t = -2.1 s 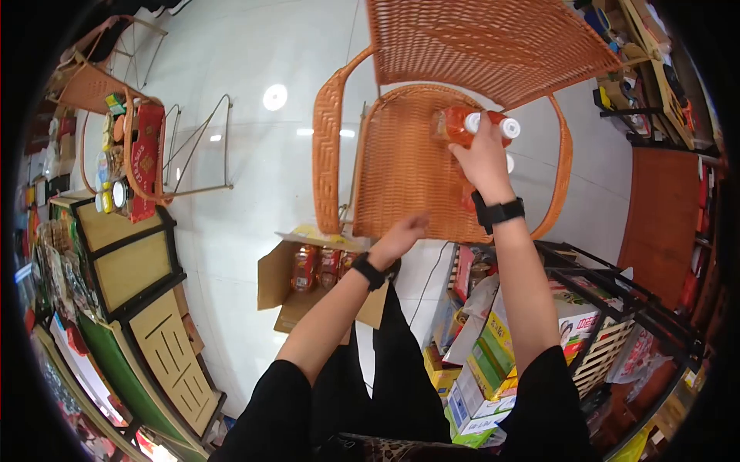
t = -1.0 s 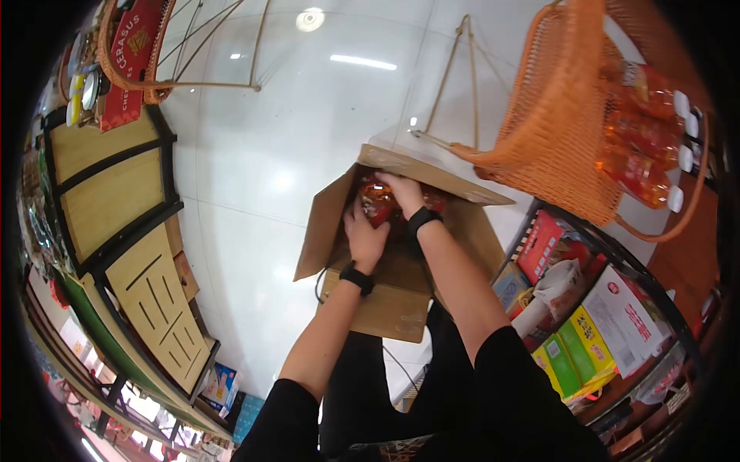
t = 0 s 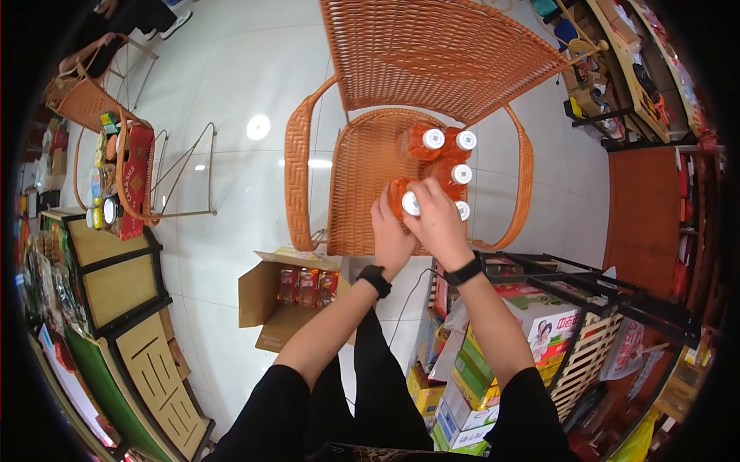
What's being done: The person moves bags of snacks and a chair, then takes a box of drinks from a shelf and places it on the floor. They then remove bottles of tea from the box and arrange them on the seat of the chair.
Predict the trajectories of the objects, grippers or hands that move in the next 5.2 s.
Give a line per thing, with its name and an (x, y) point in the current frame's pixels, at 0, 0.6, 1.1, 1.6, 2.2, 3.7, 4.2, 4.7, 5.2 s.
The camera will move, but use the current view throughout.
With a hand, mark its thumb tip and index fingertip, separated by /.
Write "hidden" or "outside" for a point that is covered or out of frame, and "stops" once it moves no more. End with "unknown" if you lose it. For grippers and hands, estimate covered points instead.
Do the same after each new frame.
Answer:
orange tea bottle with white cap: (404, 199) (420, 178) stops
orange tea bottle with white cap: hidden hidden (294, 285) (298, 283) (302, 280) (390, 215) (387, 210) stops
orange tea bottle with white cap: hidden hidden (312, 284) (317, 284) (323, 283) (422, 214) stops
left hand: (415, 222)/(387, 189) (415, 209)/(396, 188) (285, 300)/(289, 298) (321, 265)/(316, 257) (307, 279)/(299, 265) (404, 220)/(388, 211) (399, 223)/(381, 205) (289, 301)/(287, 300) (302, 262)/(298, 254)
right hand: (410, 214)/(414, 192) (414, 208)/(424, 175) (297, 301)/(300, 301) (322, 263)/(325, 261) (317, 279)/(326, 271) (424, 222)/(433, 207) (423, 228)/(440, 204) (297, 309)/(305, 303) (306, 263)/(313, 256)

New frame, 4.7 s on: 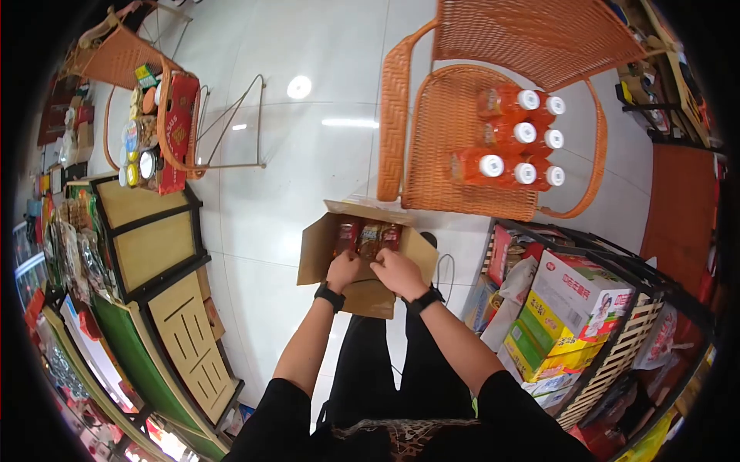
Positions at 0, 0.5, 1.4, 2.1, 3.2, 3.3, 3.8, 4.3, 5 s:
orange tea bottle with white cap: (346, 237) (347, 246) (348, 260) (479, 208) (461, 89) (460, 89) (451, 95) stops
orange tea bottle with white cap: (370, 239) (368, 247) (365, 258) (545, 209) (481, 96) (483, 96) (490, 103) stops
left hand: (360, 256)/(356, 255) (365, 216)/(359, 209) (356, 270)/(344, 258) (503, 229)/(467, 214) (477, 95)/(457, 77) (476, 98)/(456, 77) (417, 238)/(408, 232) (362, 244)/(362, 248) (358, 312)/(362, 302)
right hand: (375, 263)/(383, 257) (369, 218)/(375, 211) (368, 268)/(372, 252) (578, 245)/(592, 197) (496, 104)/(504, 81) (498, 106)/(506, 83) (449, 236)/(456, 217) (382, 238)/(386, 234) (387, 224)/(392, 218)

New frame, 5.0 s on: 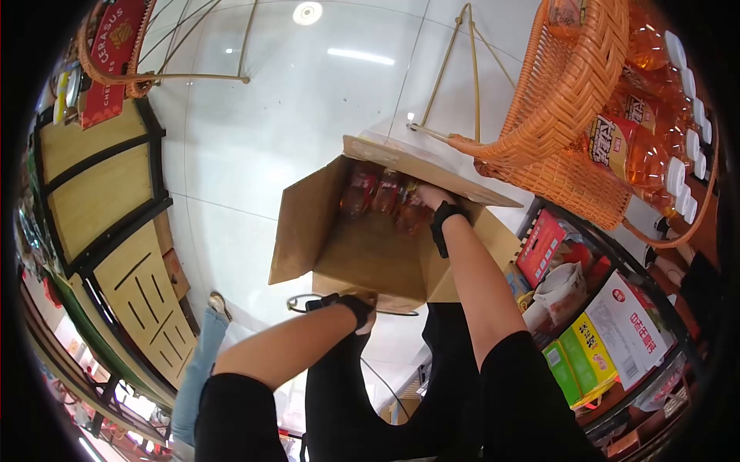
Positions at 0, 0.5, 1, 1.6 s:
left hand: (368, 322)/(374, 302) (389, 180)/(384, 177) (389, 158)/(385, 147) (401, 171)/(393, 156)
right hand: (418, 182)/(425, 175) (407, 170)/(419, 160) (398, 164)/(412, 154) (400, 173)/(414, 166)

